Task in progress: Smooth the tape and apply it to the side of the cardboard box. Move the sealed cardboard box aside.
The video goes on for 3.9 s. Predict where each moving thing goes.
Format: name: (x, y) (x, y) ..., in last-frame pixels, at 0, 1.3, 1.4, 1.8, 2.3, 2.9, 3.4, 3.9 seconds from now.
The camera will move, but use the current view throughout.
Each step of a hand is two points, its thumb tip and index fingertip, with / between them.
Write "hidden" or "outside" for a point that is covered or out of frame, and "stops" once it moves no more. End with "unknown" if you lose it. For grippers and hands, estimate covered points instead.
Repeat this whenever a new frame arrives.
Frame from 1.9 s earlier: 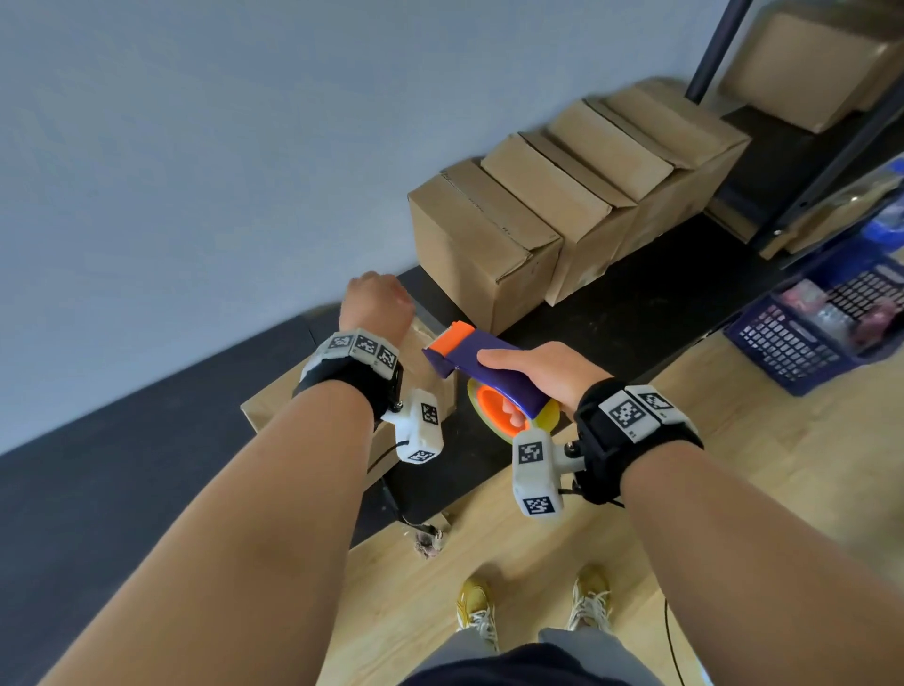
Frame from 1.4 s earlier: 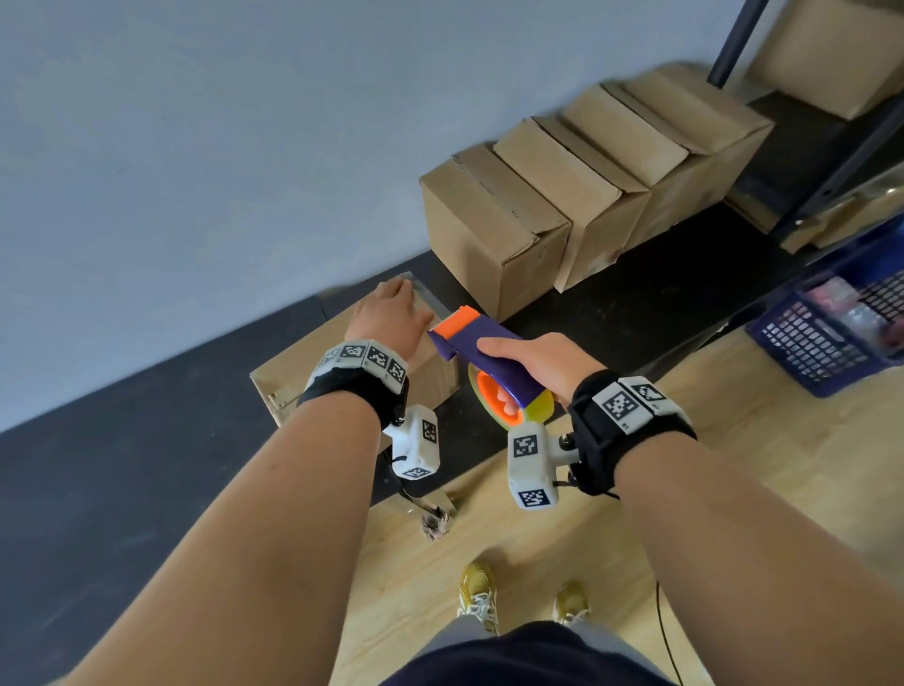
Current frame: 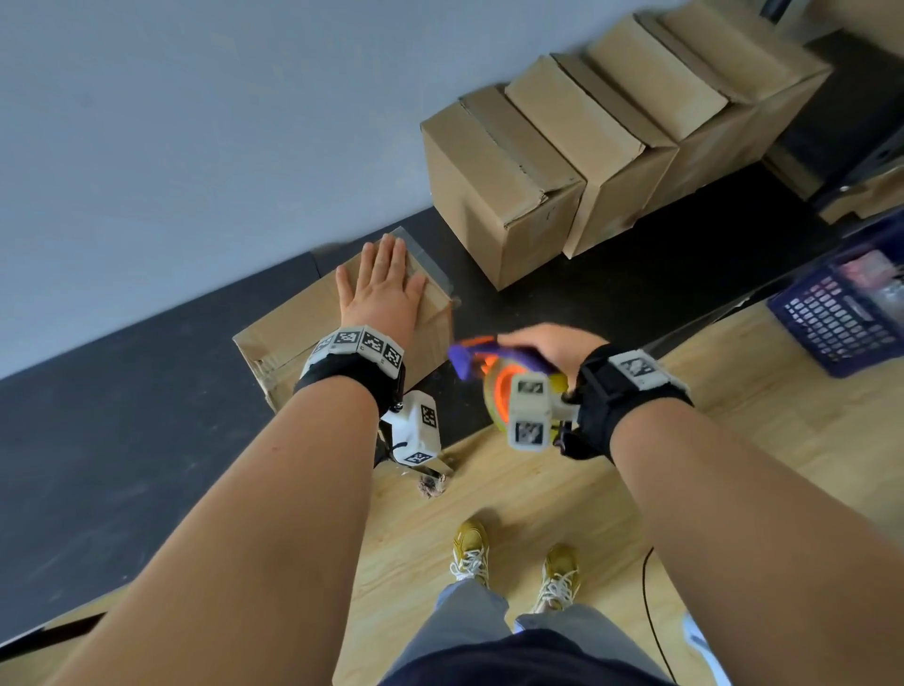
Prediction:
orange and purple tape dispenser: (499, 371) (481, 314) (449, 308) stops
brown cardboard box: (343, 339) (343, 339) (343, 339) (312, 314) (316, 301) (324, 297) (329, 302) (327, 307)
left hand: (415, 272)/(398, 238) (396, 263)/(375, 235) (393, 261)/(375, 233) (356, 263)/(344, 253) (326, 269)/(314, 255) (322, 273)/(341, 245) (320, 272)/(335, 255) (330, 274)/(330, 258)
right hand: (492, 340)/(498, 367) (489, 333)/(508, 322) (489, 314)/(501, 311) (414, 283)/(422, 285) (401, 265)/(401, 254) (415, 259)/(385, 242) (402, 253)/(391, 252) (401, 255)/(393, 254)

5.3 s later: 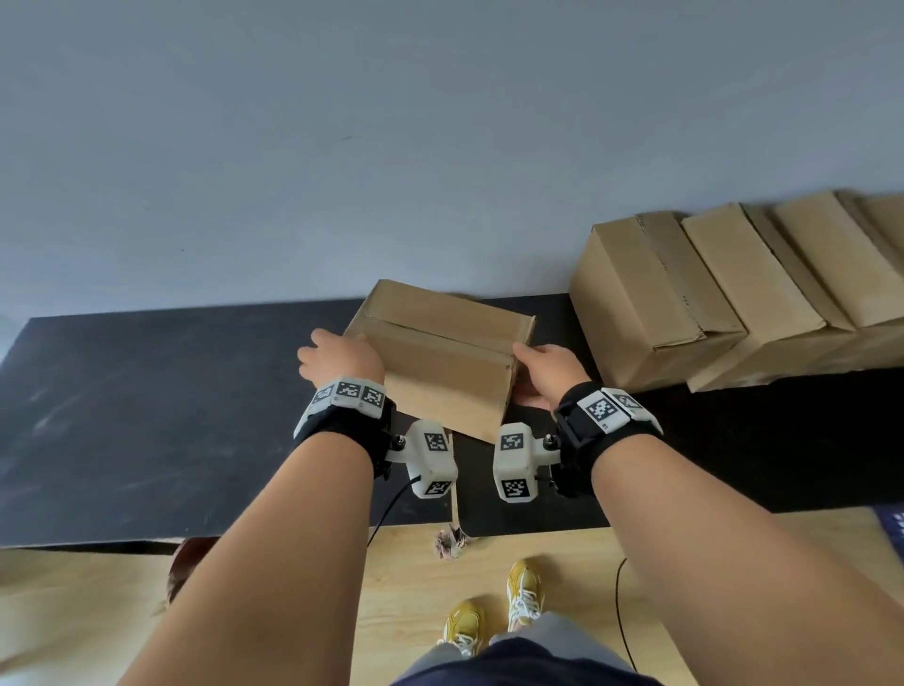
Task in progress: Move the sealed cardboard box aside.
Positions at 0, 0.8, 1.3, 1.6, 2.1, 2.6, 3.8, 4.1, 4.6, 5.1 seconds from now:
orange and purple tape dispenser: (582, 408) (582, 408) (616, 430) (620, 417) (650, 415) (657, 396) (594, 405) (587, 406) (583, 405) (580, 405)
brown cardboard box: (436, 361) (435, 382) (486, 374) stops
left hand: (345, 345)/(325, 338) (521, 383)/(473, 336) (528, 382)/(474, 339) (524, 379)/(471, 336) (523, 340)/(528, 345) (566, 305)/(572, 338) (512, 285)/(496, 296) (500, 273)/(496, 285) (505, 281)/(495, 299) (504, 284)/(490, 277)
right hand: (512, 347)/(513, 359) (601, 404)/(589, 411) (588, 455)/(606, 460) (600, 431)/(608, 456) (639, 388)/(619, 400) (633, 341)/(627, 388) (596, 373)/(602, 402) (589, 376)/(602, 407) (584, 377)/(599, 407) (578, 373)/(596, 404)

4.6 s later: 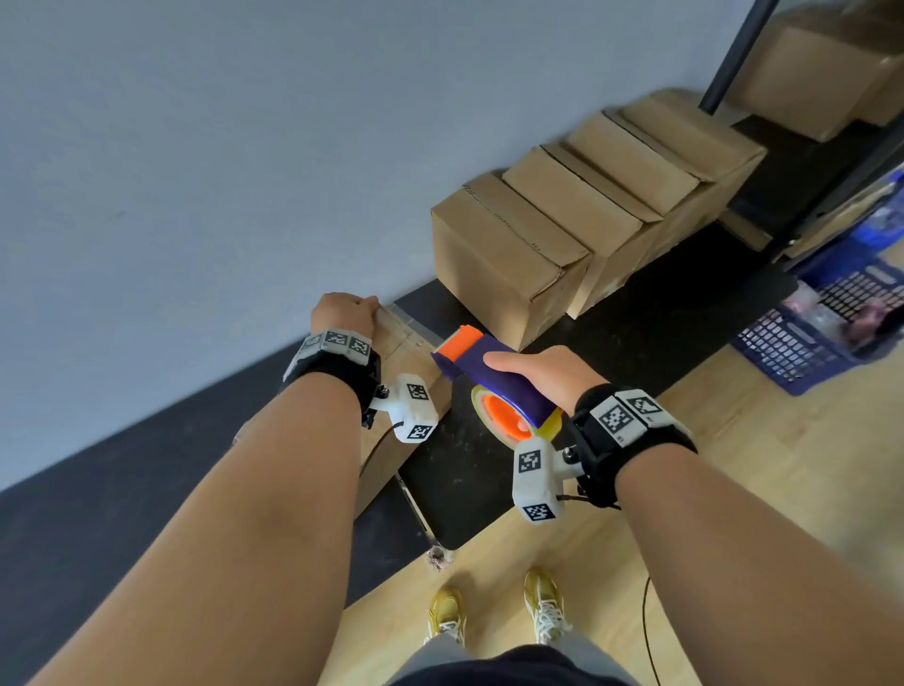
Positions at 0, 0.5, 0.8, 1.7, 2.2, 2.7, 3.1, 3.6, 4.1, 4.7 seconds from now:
orange and purple tape dispenser: (494, 383) (492, 384) (491, 388) (515, 411) (506, 398) (517, 401) (513, 390) (459, 397) stops
brown cardboard box: (388, 396) (388, 396) (388, 396) (388, 396) (388, 396) (388, 396) (388, 396) (378, 409) (398, 450) (399, 445)
left hand: (372, 296)/(370, 317) (372, 300)/(355, 299) (408, 327)/(379, 309) (432, 342)/(373, 305) (434, 342)/(374, 305) (431, 341)/(371, 306) (410, 337)/(368, 305) (372, 330)/(366, 319) (330, 376)/(328, 363) (332, 376)/(354, 351)
right hand: (484, 356)/(509, 374) (478, 355)/(505, 372) (476, 357)/(503, 374) (494, 385)/(521, 400) (488, 370)/(502, 388) (498, 379)/(534, 393) (506, 422)/(519, 427) (470, 374)/(474, 381) (426, 357)/(430, 350) (435, 355)/(417, 345)

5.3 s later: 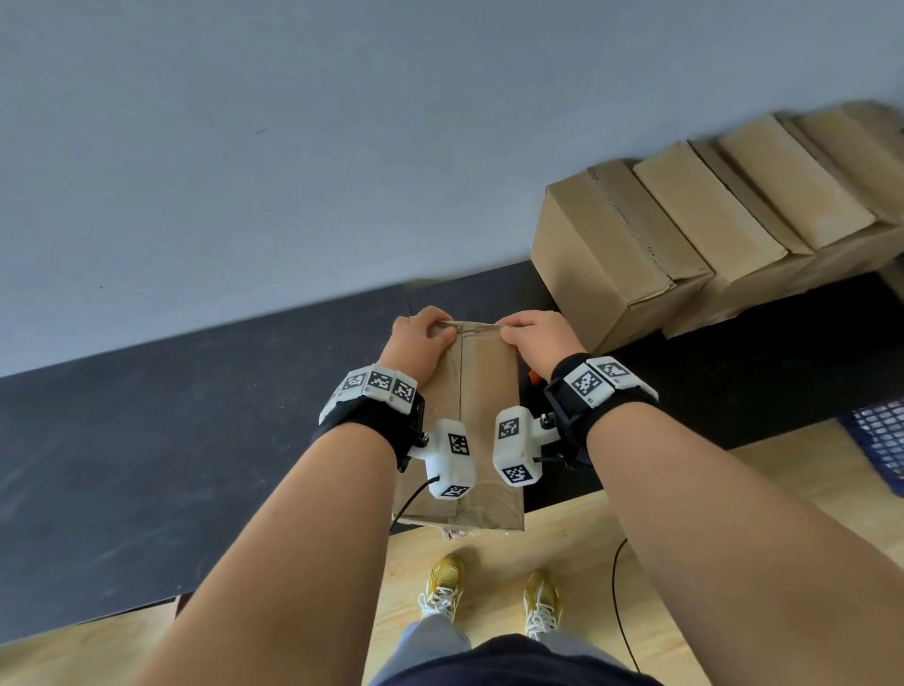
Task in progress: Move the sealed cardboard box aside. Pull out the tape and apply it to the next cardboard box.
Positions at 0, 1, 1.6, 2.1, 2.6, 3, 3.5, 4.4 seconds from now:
orange and purple tape dispenser: (535, 378) (535, 378) (535, 378) (535, 378) (535, 378) (535, 378) (582, 394) (602, 377)
brown cardboard box: (466, 410) (468, 412) (408, 356) (288, 327) (259, 309) (250, 314) stops
left hand: (451, 327)/(454, 323) (452, 325)/(457, 316) (353, 316)/(341, 290) (233, 340)/(243, 330) (227, 311)/(242, 282) (392, 309)/(412, 293) (480, 390)/(496, 383) (488, 330)/(516, 361)
right hand: (508, 330)/(495, 322) (500, 328)/(494, 318) (474, 324)/(474, 325) (356, 320)/(354, 318) (376, 309)/(372, 305) (533, 343)/(525, 346) (543, 428)/(571, 434) (558, 366)/(577, 392)

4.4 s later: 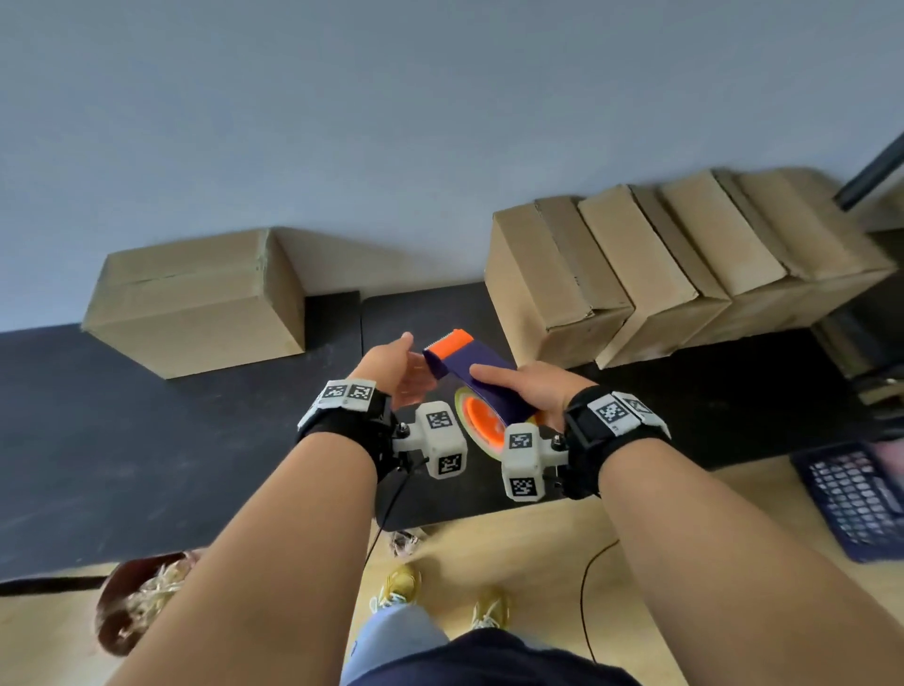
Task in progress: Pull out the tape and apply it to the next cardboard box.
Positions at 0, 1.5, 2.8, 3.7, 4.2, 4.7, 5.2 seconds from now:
orange and purple tape dispenser: (480, 385) (546, 339) (727, 256) (627, 171) (582, 239) (521, 274) (454, 233)
brown cardboard box: (555, 280) (555, 280) (555, 280) (537, 268) (501, 308) (465, 342) (455, 339)
left hand: (414, 338)/(437, 371) (470, 279)/(453, 286) (534, 261)/(570, 207) (531, 276)/(513, 234) (470, 304)/(468, 283) (433, 338)/(426, 309) (395, 228)/(416, 260)
right hand: (465, 377)/(486, 405) (519, 334)/(526, 372) (634, 253)/(639, 293) (582, 224)/(592, 241) (536, 274)/(561, 305) (489, 286)/(516, 312) (457, 249)/(475, 287)

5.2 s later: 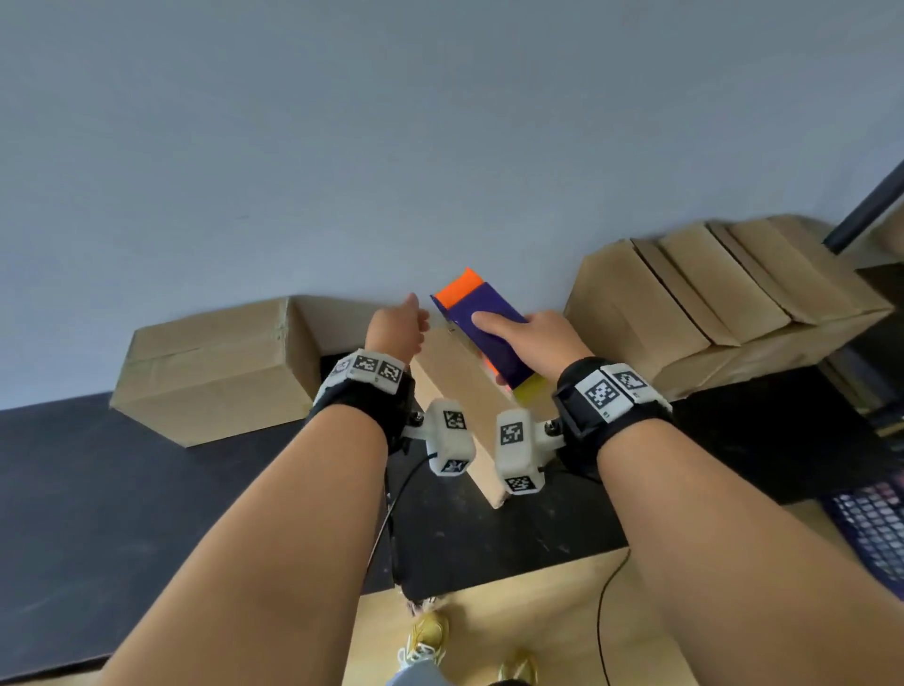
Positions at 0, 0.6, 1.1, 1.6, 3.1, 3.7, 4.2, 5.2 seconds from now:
orange and purple tape dispenser: (489, 330) (490, 336) (499, 350) (505, 352) (495, 356) (494, 355) (502, 361) (563, 424)
brown cardboard box: (473, 393) (473, 393) (473, 393) (473, 393) (473, 393) (473, 393) (473, 393) (496, 400)
left hand: (412, 296)/(434, 325) (440, 308)/(453, 327) (439, 302)/(437, 312) (430, 293)/(435, 307) (424, 312)/(430, 326) (438, 322)/(447, 321) (431, 350)/(453, 317) (486, 375)/(480, 342)
right hand: (476, 319)/(494, 352) (472, 315)/(490, 349) (480, 328)/(501, 357) (488, 335)/(513, 353) (478, 337)/(504, 350) (476, 336)/(502, 349) (483, 345)/(510, 355) (545, 405)/(578, 414)

